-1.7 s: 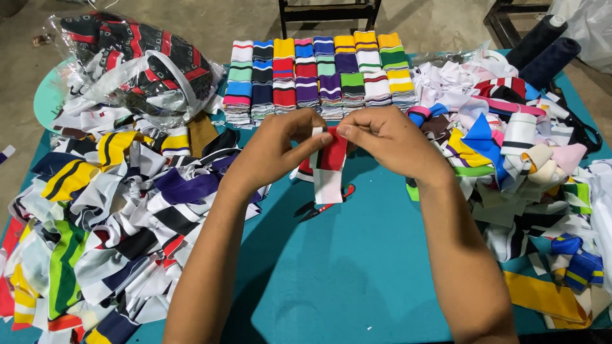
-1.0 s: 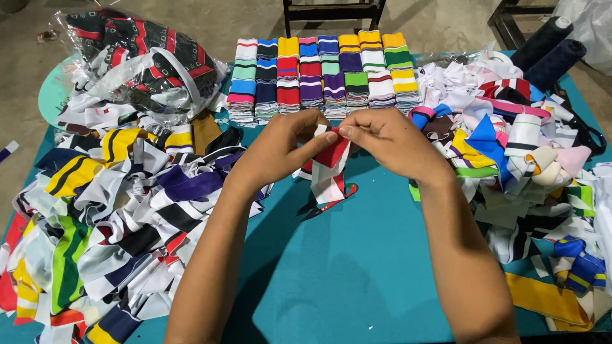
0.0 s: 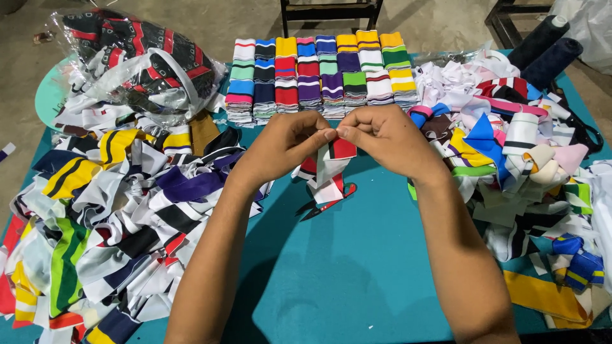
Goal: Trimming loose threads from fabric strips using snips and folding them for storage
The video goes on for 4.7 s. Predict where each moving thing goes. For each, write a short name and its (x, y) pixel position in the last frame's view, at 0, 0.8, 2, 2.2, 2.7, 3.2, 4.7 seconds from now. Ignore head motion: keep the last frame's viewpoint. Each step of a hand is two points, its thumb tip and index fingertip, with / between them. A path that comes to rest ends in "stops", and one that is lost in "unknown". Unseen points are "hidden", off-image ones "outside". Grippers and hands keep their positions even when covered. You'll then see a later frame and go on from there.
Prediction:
red, white and black striped fabric strip: (332, 158) (331, 158) (332, 139) (333, 142) (331, 148) (335, 142) (335, 142)
left hand: (331, 131)/(331, 145) (330, 132)/(326, 148) (325, 128)/(332, 116) (320, 127)/(330, 117) (329, 126)/(336, 116) (333, 125)/(331, 114) (331, 113)/(333, 108)
right hand: (340, 130)/(334, 142) (341, 124)/(332, 140) (338, 120)/(332, 109) (344, 118)/(335, 107) (350, 109)/(339, 98) (340, 113)/(334, 105) (341, 113)/(332, 106)

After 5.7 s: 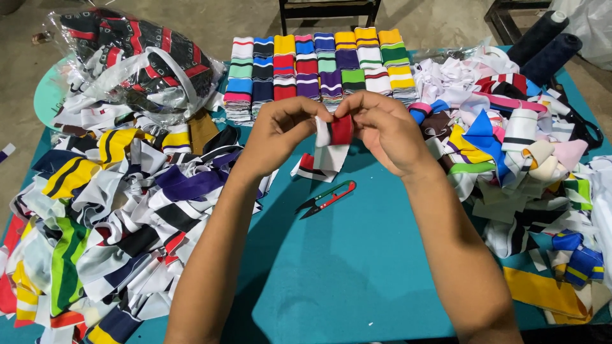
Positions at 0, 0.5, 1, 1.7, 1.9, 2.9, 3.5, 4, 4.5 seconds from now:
red, white and black striped fabric strip: (333, 141) (334, 138) (334, 121) (338, 132) (338, 130) (381, 123) (343, 138) stops
left hand: (316, 120)/(333, 115) (335, 119)/(340, 101) (334, 122)/(335, 110) (334, 122)/(340, 115) (332, 114)/(336, 96) (341, 176)/(344, 174) (346, 133)/(347, 124) (327, 122)/(338, 113) (337, 120)/(343, 104)
right hand: (356, 112)/(339, 109) (335, 119)/(329, 111) (335, 114)/(328, 102) (345, 111)/(338, 92) (340, 113)/(333, 106) (440, 66)/(440, 59) (349, 117)/(343, 106) (348, 119)/(342, 104) (365, 107)/(343, 74)

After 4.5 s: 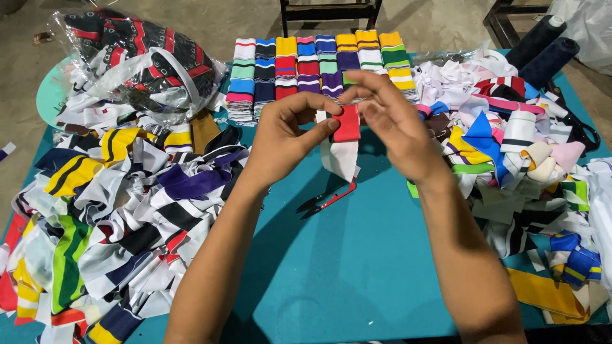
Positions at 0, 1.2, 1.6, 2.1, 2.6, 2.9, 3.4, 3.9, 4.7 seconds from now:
red, white and black striped fabric strip: (342, 136) (342, 137) (342, 135) (343, 124) (350, 132) (345, 129) (347, 134) (325, 117) (340, 134)
left hand: (338, 120)/(344, 105) (316, 122)/(341, 110) (342, 123)/(347, 108) (340, 120)/(340, 116) (323, 116)/(346, 113) (338, 114)/(347, 103) (332, 112)/(341, 95) (312, 101)/(313, 104) (334, 132)/(338, 112)
right hand: (366, 108)/(344, 76) (364, 119)/(350, 112) (350, 119)/(340, 108) (342, 122)/(334, 107) (373, 108)/(355, 104) (350, 115)/(341, 101) (349, 113)/(341, 105) (326, 142)/(320, 139) (340, 122)/(335, 107)

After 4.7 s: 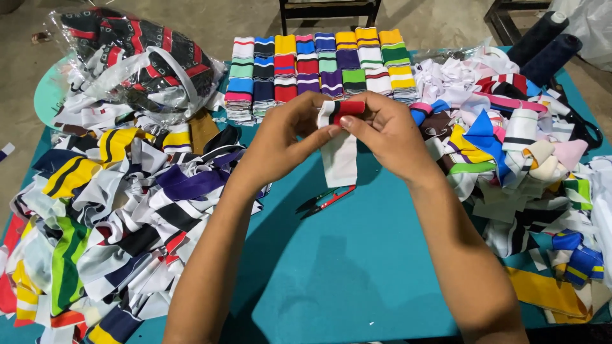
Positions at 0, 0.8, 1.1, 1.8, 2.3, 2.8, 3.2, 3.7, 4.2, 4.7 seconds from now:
red, white and black striped fabric strip: (340, 132) (339, 124) (338, 123) (340, 122) (342, 130) (341, 113) (340, 128) (332, 123) (333, 146) (326, 136)
left hand: (335, 130)/(338, 109) (338, 120)/(339, 103) (334, 113)/(334, 104) (331, 126)/(335, 109) (341, 123)/(347, 113) (340, 125)/(341, 118) (312, 117)/(335, 110) (326, 123)/(328, 120) (330, 147)/(328, 145) (323, 137)/(322, 134)
right hand: (341, 120)/(335, 105) (347, 121)/(335, 104) (340, 116)/(333, 104) (341, 123)/(331, 104) (348, 120)/(338, 102) (342, 115)/(336, 100) (364, 107)/(348, 108) (333, 126)/(330, 116) (332, 146)/(326, 144) (333, 138)/(333, 128)

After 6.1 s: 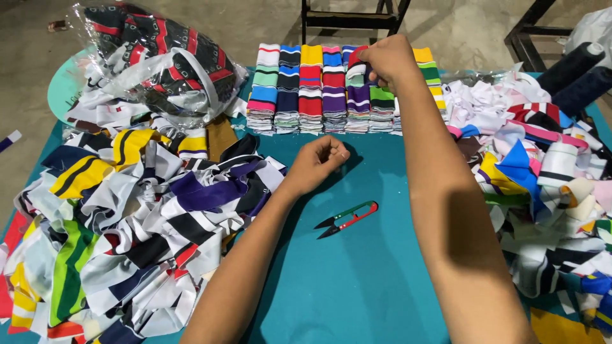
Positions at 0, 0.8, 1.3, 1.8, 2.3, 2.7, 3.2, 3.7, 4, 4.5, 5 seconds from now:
black patterned fabric strip with red edge: hidden hidden hidden hidden (260, 169) (288, 160) (314, 167) (331, 160) (345, 157) (375, 130) (404, 187)
purple and white fabric strip: (208, 192) (208, 192) (208, 192) (208, 192) (281, 168) (322, 166) (256, 188) stops
left hand: (347, 153)/(344, 158) (347, 153)/(344, 158) (348, 155)/(345, 159) (313, 162)/(308, 161) (287, 155)/(276, 152) (286, 152)/(281, 161) (304, 156)/(290, 174) (312, 157)/(332, 151) (332, 168)/(359, 106) (369, 161)/(365, 73) (393, 190)/(398, 178)
right hand: (359, 53)/(362, 61) (358, 63)/(362, 59) (348, 73)/(348, 60) (328, 134)/(317, 123) (295, 164)/(293, 162) (346, 146)/(332, 139) (338, 145)/(335, 139) (398, 149)/(390, 136) (392, 150)/(384, 118) (375, 150)/(365, 143) (407, 175)/(388, 178)

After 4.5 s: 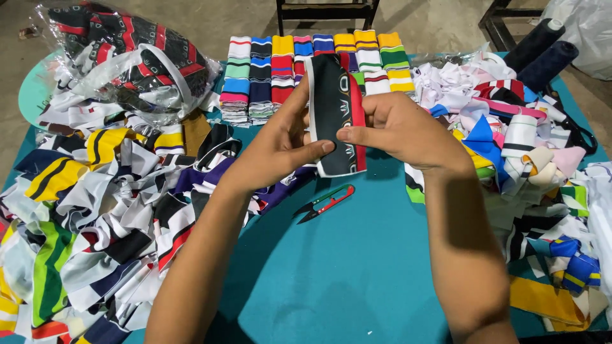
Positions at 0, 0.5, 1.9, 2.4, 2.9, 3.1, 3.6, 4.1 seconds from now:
black patterned fabric strip with red edge: (337, 115) (368, 168) (309, 121) (356, 136) (291, 117) (282, 117) (277, 159) (318, 200)
left hand: (334, 145)/(321, 59) (356, 172)/(360, 160) (302, 97)/(328, 55) (351, 189)/(378, 191) (241, 68)/(262, 34) (198, 60)/(218, 27) (204, 142)/(140, 231) (348, 180)/(348, 177)
right hand: (338, 134)/(330, 129) (371, 157)/(354, 161) (314, 158)/(347, 165) (376, 72)/(363, 85) (342, 161)/(328, 159) (347, 159)/(330, 154) (360, 147)/(366, 153) (368, 177)/(355, 181)

